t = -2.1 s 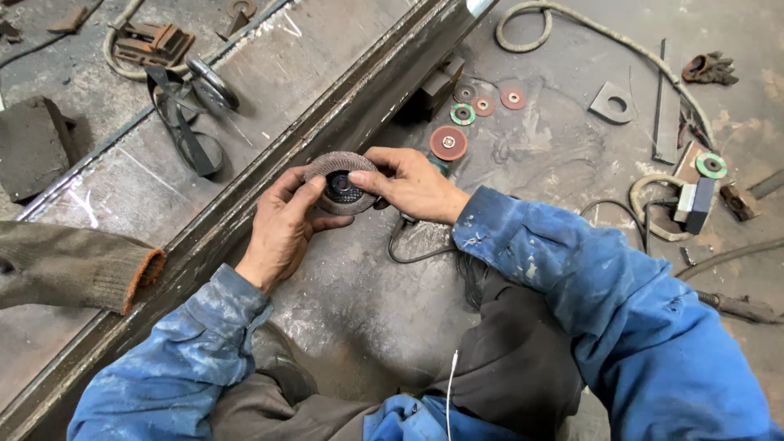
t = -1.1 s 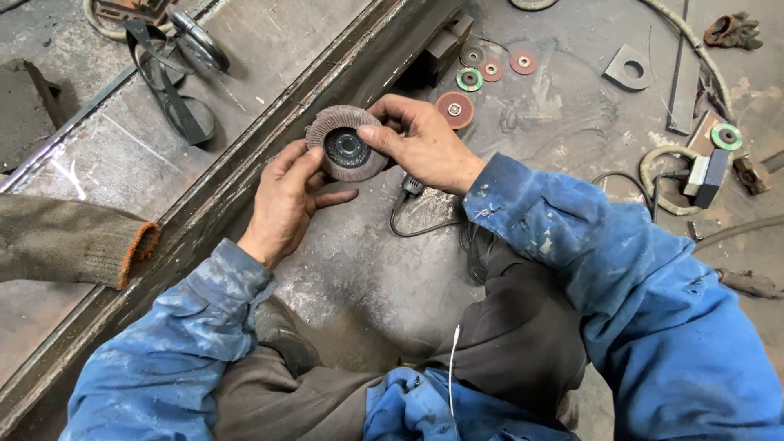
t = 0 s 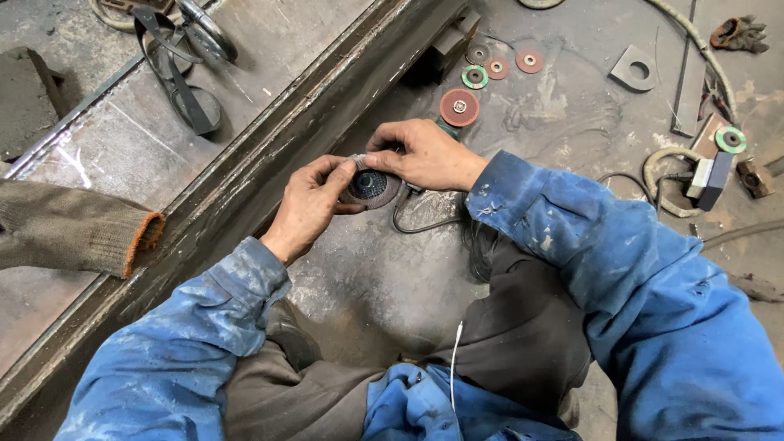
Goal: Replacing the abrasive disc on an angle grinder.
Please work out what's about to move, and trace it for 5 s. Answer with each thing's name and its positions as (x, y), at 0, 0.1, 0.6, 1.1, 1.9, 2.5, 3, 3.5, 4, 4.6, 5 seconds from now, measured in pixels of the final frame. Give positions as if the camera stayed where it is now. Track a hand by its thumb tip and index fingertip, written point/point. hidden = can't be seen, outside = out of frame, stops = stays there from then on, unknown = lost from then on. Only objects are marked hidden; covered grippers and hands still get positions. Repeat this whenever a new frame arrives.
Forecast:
gray-brown flap disc with black center: (368, 183) (370, 186) (369, 197) (369, 201) (352, 196) (353, 203) (355, 190) (351, 187) (349, 190) (344, 179) (343, 179)
left hand: (348, 164)/(361, 168) (351, 164)/(364, 173) (362, 181)/(364, 181) (365, 181)/(364, 176) (357, 169)/(355, 177) (362, 169)/(358, 184) (361, 178)/(351, 168) (348, 186)/(342, 162) (350, 187)/(346, 166) (344, 174)/(335, 153) (343, 172)/(337, 157)
right hand: (369, 160)/(369, 151) (367, 166)/(371, 157) (374, 174)/(371, 161) (380, 177)/(377, 166) (385, 194)/(373, 165) (379, 182)/(381, 178) (380, 172)/(374, 164) (382, 190)/(371, 157) (375, 163)/(370, 168) (380, 186)/(363, 151) (369, 160)/(363, 151)

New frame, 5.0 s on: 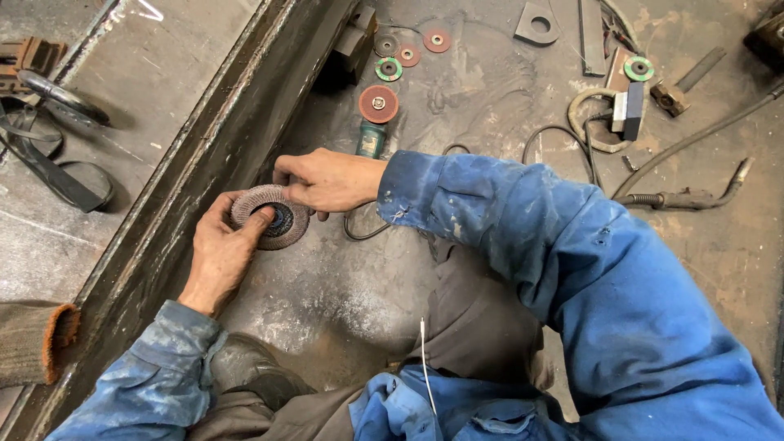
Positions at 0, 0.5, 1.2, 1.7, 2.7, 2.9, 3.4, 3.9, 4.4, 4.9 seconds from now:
gray-brown flap disc with black center: (271, 217) (262, 192) (293, 214) (286, 203) (286, 195) (285, 191) (277, 211) (275, 207) (271, 197) (274, 181)
left hand: (269, 210)/(261, 196) (264, 205)/(260, 195) (286, 216)/(283, 218) (276, 210)/(275, 206) (277, 212)/(274, 200) (266, 203)/(269, 188) (256, 198)/(260, 180) (249, 194)/(261, 184) (230, 194)/(252, 165) (233, 185)/(248, 167)
right hand: (288, 194)/(283, 185) (284, 188)/(281, 165) (277, 204)/(267, 179) (282, 186)/(278, 165) (275, 190)/(267, 167) (277, 169)/(267, 159) (275, 200)/(271, 174) (279, 193)/(282, 175) (273, 179)/(275, 165) (281, 170)/(284, 147)

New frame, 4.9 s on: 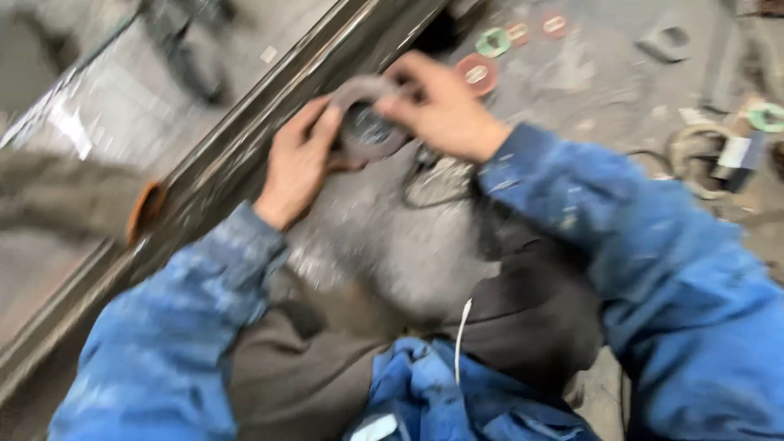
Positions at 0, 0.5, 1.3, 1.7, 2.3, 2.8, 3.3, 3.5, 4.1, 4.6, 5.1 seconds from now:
gray-brown flap disc with black center: (370, 119) (375, 113) (389, 132) (387, 136) (391, 142) (405, 141) (402, 151) (402, 147) (399, 140) (398, 132) (395, 143)
left hand: (333, 110)/(346, 98) (342, 111)/(345, 88) (351, 124)/(352, 112) (352, 123)/(360, 114) (300, 95)/(329, 110) (362, 133)/(364, 135) (368, 133)/(368, 134) (363, 131)/(364, 135) (363, 135)/(364, 127) (366, 132)/(366, 121) (369, 134)/(370, 117)
right hand: (381, 108)/(389, 86) (386, 101)/(387, 82) (390, 115)/(388, 94) (388, 116)/(385, 93) (389, 116)/(392, 102) (399, 110)/(402, 102) (392, 121)/(397, 112) (397, 118)/(398, 109) (392, 113)/(398, 97) (395, 106)/(402, 86) (391, 124)/(396, 98)

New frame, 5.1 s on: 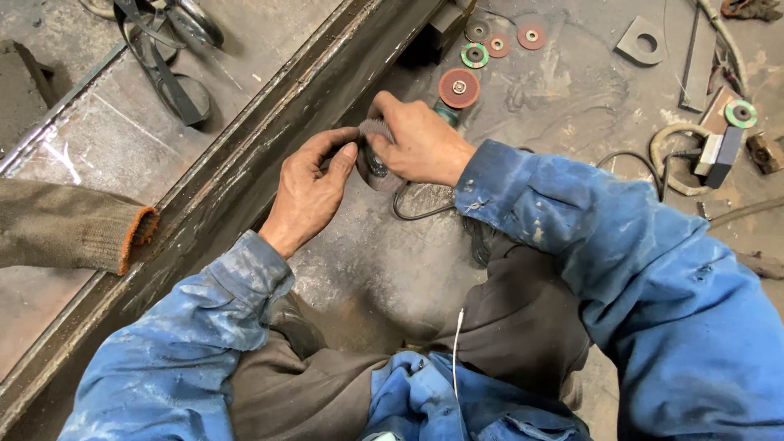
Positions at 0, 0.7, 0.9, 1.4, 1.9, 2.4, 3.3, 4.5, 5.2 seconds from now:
gray-brown flap disc with black center: (380, 156) (376, 144) (376, 138) (371, 125) (365, 127) (369, 129) (354, 114) (368, 155) (365, 154)
left hand: (353, 148)/(354, 131) (348, 143)/(350, 124) (346, 151)/(347, 131) (348, 145)/(346, 136) (343, 134)/(345, 128) (348, 136)/(351, 122) (333, 130)/(344, 123) (348, 150)/(352, 148) (348, 147)/(352, 146)
right hand: (375, 137)/(379, 111) (369, 129)/(376, 102) (372, 126)/(378, 100) (377, 111)/(379, 84) (380, 104)/(361, 93) (387, 94)/(365, 83) (381, 105)/(364, 80) (369, 129)/(357, 111) (371, 131)/(353, 118)

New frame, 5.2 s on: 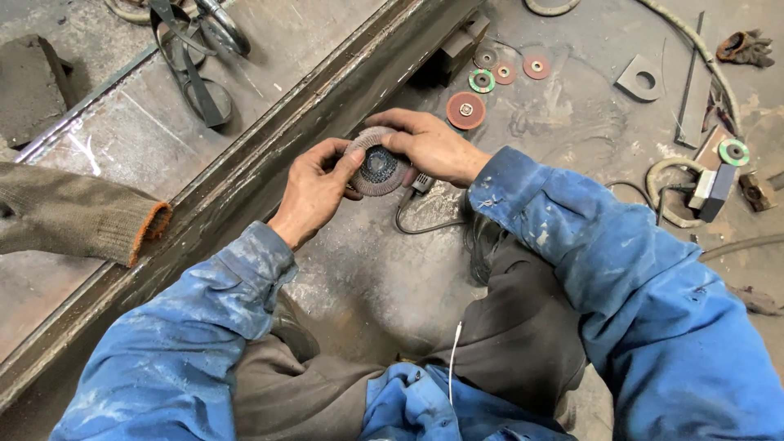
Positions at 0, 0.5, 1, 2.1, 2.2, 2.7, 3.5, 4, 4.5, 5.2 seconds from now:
gray-brown flap disc with black center: (377, 162) (385, 166) (376, 148) (374, 160) (374, 159) (375, 157) (396, 156) (400, 158) (399, 170) (400, 183)
left hand: (361, 154)/(365, 154) (364, 157)/(365, 158) (350, 146)/(351, 142) (353, 151)/(359, 159) (355, 151)/(360, 161) (356, 150)/(361, 160) (376, 146)/(383, 167) (385, 154)/(380, 158) (384, 168)/(378, 165) (393, 181)/(389, 170)
right hand: (385, 140)/(368, 127) (383, 143)/(376, 132) (384, 127)/(378, 124) (386, 144)/(378, 128) (383, 146)/(375, 123) (381, 147)/(375, 121) (388, 139)/(392, 124) (394, 144)/(389, 128) (394, 163)/(394, 144) (399, 170)/(399, 143)

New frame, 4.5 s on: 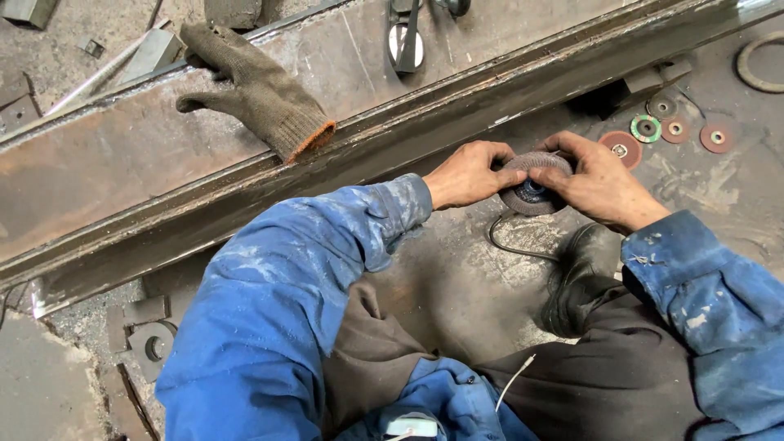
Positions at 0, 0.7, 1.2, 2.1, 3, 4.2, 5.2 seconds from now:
gray-brown flap disc with black center: (534, 184) (529, 196) (522, 186) (520, 183) (542, 183) (543, 171) (533, 164)
left hand: (521, 175)/(513, 171) (526, 191)/(522, 179) (513, 186)/(522, 168) (522, 177)/(522, 167) (529, 169)/(527, 162) (537, 153)/(529, 163) (520, 142)/(514, 148)
right hand: (535, 175)/(540, 157) (536, 183)/(546, 158) (537, 180)/(543, 161) (540, 169)/(548, 172) (559, 157)/(561, 147) (560, 146)/(552, 138) (556, 144)/(553, 136)

